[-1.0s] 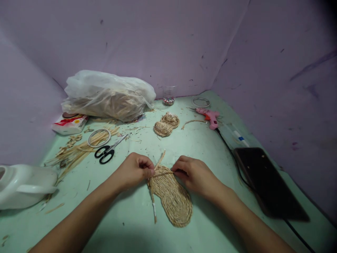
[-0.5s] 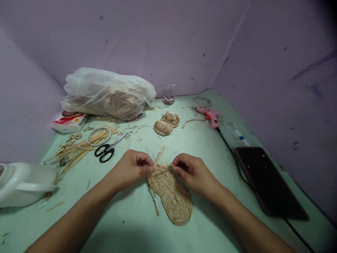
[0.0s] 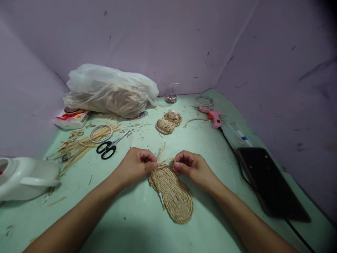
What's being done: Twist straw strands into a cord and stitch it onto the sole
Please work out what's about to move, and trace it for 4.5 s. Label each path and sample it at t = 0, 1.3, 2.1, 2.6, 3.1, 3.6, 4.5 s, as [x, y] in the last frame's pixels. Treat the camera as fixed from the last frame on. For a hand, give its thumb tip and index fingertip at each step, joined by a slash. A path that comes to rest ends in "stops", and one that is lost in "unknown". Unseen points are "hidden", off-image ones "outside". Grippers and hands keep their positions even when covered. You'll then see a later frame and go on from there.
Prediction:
twisted straw cord: [164, 162] [159, 150] [169, 169] [179, 203] [180, 206] [175, 210] [158, 208]
twisted straw cord with taped ends: [154, 176] [142, 158] [129, 177] stops
left hand: [157, 166]/[156, 168] [143, 151]/[143, 151] [176, 177]/[174, 195] [161, 165]/[164, 166] [162, 171]/[169, 172] [170, 170]/[169, 171] [168, 172]/[169, 172]
right hand: [173, 164]/[175, 164] [172, 165]/[173, 164] [173, 168]/[170, 168] [168, 170]/[173, 176] [168, 172]/[169, 175] [167, 170]/[167, 180] [167, 171]/[168, 175]

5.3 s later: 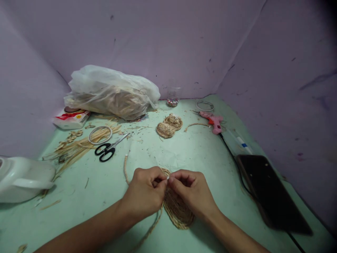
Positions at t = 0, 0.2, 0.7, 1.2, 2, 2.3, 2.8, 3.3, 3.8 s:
twisted straw cord: [156, 220] [157, 220] [157, 220] [162, 219] [142, 227] [143, 227] [143, 227] [141, 229] [139, 232]

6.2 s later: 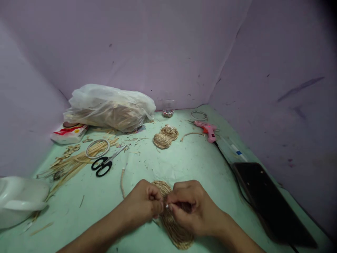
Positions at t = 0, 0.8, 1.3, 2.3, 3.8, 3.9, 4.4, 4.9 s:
twisted straw cord: [160, 209] [143, 225] [145, 224] [130, 232] [153, 173] [158, 179] [162, 230] [145, 229]
small white tape strip: hidden hidden hidden hidden [177, 178] [185, 173] [177, 188] [165, 183]
left hand: [163, 208]/[162, 212] [167, 193]/[162, 200] [168, 192]/[163, 199] [169, 193]/[165, 205] [143, 165]/[143, 165] [148, 176]/[151, 176] [166, 197]/[165, 184] [164, 191]/[164, 195]
right hand: [175, 208]/[168, 214] [186, 167]/[183, 160] [168, 188]/[164, 186] [180, 177]/[174, 196] [172, 182]/[170, 176] [179, 174]/[176, 173] [172, 194]/[168, 201] [166, 183]/[166, 184]

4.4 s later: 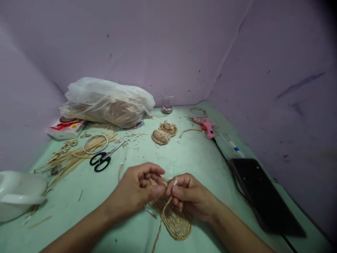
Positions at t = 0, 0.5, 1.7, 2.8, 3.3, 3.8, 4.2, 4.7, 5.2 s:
twisted straw cord: [161, 221] [144, 220] [157, 216] [158, 218] [159, 220] [164, 223] [165, 224] [166, 226] [168, 222]
small white tape strip: [175, 182] [164, 177] [164, 181] hidden hidden hidden hidden hidden hidden
left hand: [165, 190]/[164, 178] [162, 185]/[162, 189] [166, 186]/[163, 188] [166, 184]/[163, 185] [165, 184]/[163, 186] [164, 187]/[164, 190] [165, 189]/[165, 192] [161, 193]/[164, 195] [165, 188]/[164, 187]
right hand: [171, 188]/[166, 194] [165, 177]/[164, 179] [164, 179]/[165, 185] [162, 186]/[162, 190] [164, 186]/[163, 191] [165, 189]/[164, 193] [165, 191]/[163, 194] [166, 194]/[162, 196] [165, 188]/[162, 193]

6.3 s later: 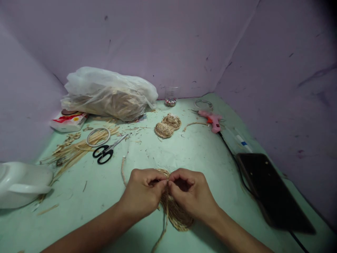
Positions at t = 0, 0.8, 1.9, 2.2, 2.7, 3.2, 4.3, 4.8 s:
twisted straw cord: [166, 218] [161, 219] [159, 217] stops
left hand: [167, 183]/[172, 186] [163, 182]/[169, 188] [163, 183]/[165, 184] [163, 183]/[163, 184] [163, 186]/[164, 187] [162, 188]/[165, 188] [163, 185]/[164, 183] [163, 183]/[164, 183]
right hand: [171, 184]/[168, 187] [169, 184]/[166, 187] [168, 184]/[166, 187] [166, 184]/[163, 185] [166, 184]/[165, 188] [169, 187]/[168, 188] [166, 183]/[160, 184] [167, 181]/[166, 185]

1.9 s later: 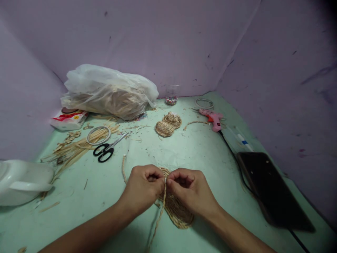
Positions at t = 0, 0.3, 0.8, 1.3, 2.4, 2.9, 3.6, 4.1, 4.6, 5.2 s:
twisted straw cord: [160, 214] [161, 214] [161, 214] [161, 215] [160, 214] [159, 213] [150, 209] [133, 208] [143, 210] [141, 233]
small white tape strip: hidden hidden hidden hidden [166, 180] [166, 180] [169, 173] [168, 192] hidden hidden
left hand: [163, 181]/[166, 183] [164, 181]/[164, 182] [164, 184]/[164, 185] [163, 186]/[166, 186] [164, 183]/[165, 182] [164, 182]/[164, 181] [171, 178]/[166, 181] [162, 196]/[161, 197] [161, 181]/[157, 185] [165, 176]/[165, 179]
right hand: [169, 183]/[167, 185] [167, 182]/[164, 184] [166, 183]/[165, 186] [170, 185]/[169, 187] [167, 181]/[161, 182] [168, 180]/[167, 183] [169, 174]/[171, 177] [171, 186]/[168, 189] [173, 188]/[169, 189] [173, 167]/[174, 180]

